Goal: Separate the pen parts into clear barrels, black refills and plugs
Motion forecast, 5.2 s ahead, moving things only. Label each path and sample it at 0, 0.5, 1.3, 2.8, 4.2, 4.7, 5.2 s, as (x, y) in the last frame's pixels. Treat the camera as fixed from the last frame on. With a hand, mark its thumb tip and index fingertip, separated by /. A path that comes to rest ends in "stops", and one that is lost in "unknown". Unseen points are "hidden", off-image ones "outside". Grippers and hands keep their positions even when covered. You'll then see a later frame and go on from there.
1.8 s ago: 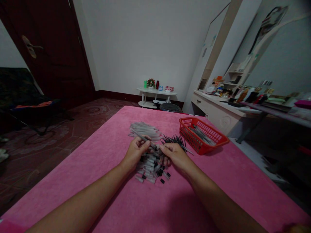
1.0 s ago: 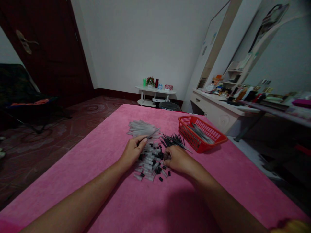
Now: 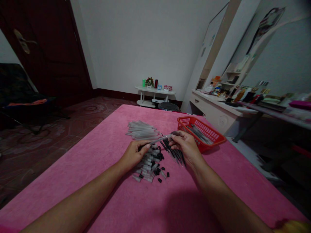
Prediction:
clear pen barrel with black refill: (153, 142) (153, 143) (154, 145) (199, 133) hidden hidden hidden
clear pen cap: (170, 136) (170, 136) (167, 141) (203, 136) hidden hidden hidden
black pen refill: hidden hidden hidden hidden hidden (171, 145) (152, 141)
right hand: (171, 135)/(172, 135) (173, 135)/(173, 135) (169, 141)/(170, 145) (200, 128)/(205, 131) (172, 154)/(173, 154) (173, 149)/(173, 152) (162, 152)/(160, 151)

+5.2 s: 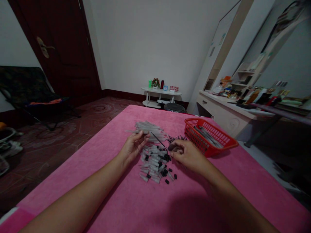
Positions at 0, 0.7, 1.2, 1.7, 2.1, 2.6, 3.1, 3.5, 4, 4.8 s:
clear pen barrel: (137, 133) (137, 133) (139, 133) (145, 137) (149, 144) (134, 130) (133, 130) (133, 130) (145, 139) (150, 142)
black pen refill: (160, 142) (160, 144) (160, 143) (157, 142) (154, 146) hidden hidden hidden hidden hidden
small black pen plug: (175, 177) (175, 177) (175, 177) (175, 177) (175, 177) (175, 176) (174, 175) (174, 172) (168, 148) (164, 148)
left hand: (143, 133)/(143, 132) (144, 133)/(143, 134) (148, 136)/(147, 137) (149, 137)/(149, 137) (155, 144)/(156, 141) (134, 127)/(136, 127) (135, 127)/(137, 127) (136, 128)/(136, 128) (152, 140)/(151, 137) (158, 145)/(157, 142)
right hand: (171, 153)/(168, 152) (171, 155)/(168, 155) (177, 150)/(170, 149) (177, 150)/(171, 149) (168, 150)/(167, 148) (176, 174)/(176, 169) (178, 180)/(175, 176) (181, 173)/(175, 173) (168, 147)/(169, 144) (166, 150)/(166, 147)

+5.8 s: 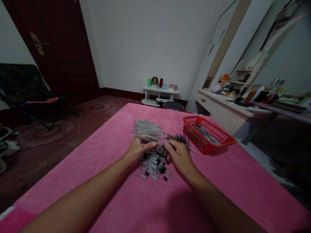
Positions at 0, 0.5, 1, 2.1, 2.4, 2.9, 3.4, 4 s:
clear pen barrel: (148, 140) (147, 141) (148, 141) (150, 128) (150, 130) (149, 132) (152, 137) (155, 140)
clear pen cap: hidden hidden hidden hidden hidden hidden (169, 168) (174, 138)
left hand: (157, 144)/(156, 140) (157, 144)/(156, 141) (157, 145)/(156, 141) (149, 136)/(152, 130) (149, 135)/(152, 133) (150, 136)/(148, 131) (149, 140)/(153, 135) (151, 143)/(156, 139)
right hand: (164, 144)/(165, 151) (164, 144)/(165, 150) (163, 144)/(164, 153) (173, 150)/(176, 149) (172, 152)/(175, 151) (171, 156)/(169, 153) (170, 173)/(171, 169) (175, 138)/(177, 136)

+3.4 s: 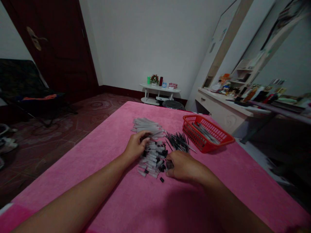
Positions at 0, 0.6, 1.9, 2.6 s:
clear pen barrel: (152, 135) (155, 138) (157, 139) (156, 143)
clear pen cap: (169, 166) (174, 136) (173, 136) (169, 143)
left hand: (149, 138)/(153, 134) (151, 141)/(155, 137) (154, 141)/(158, 138) (154, 143)/(158, 141)
right hand: (169, 171)/(170, 167) (175, 137)/(177, 134) (176, 134)/(178, 133) (169, 142)/(170, 143)

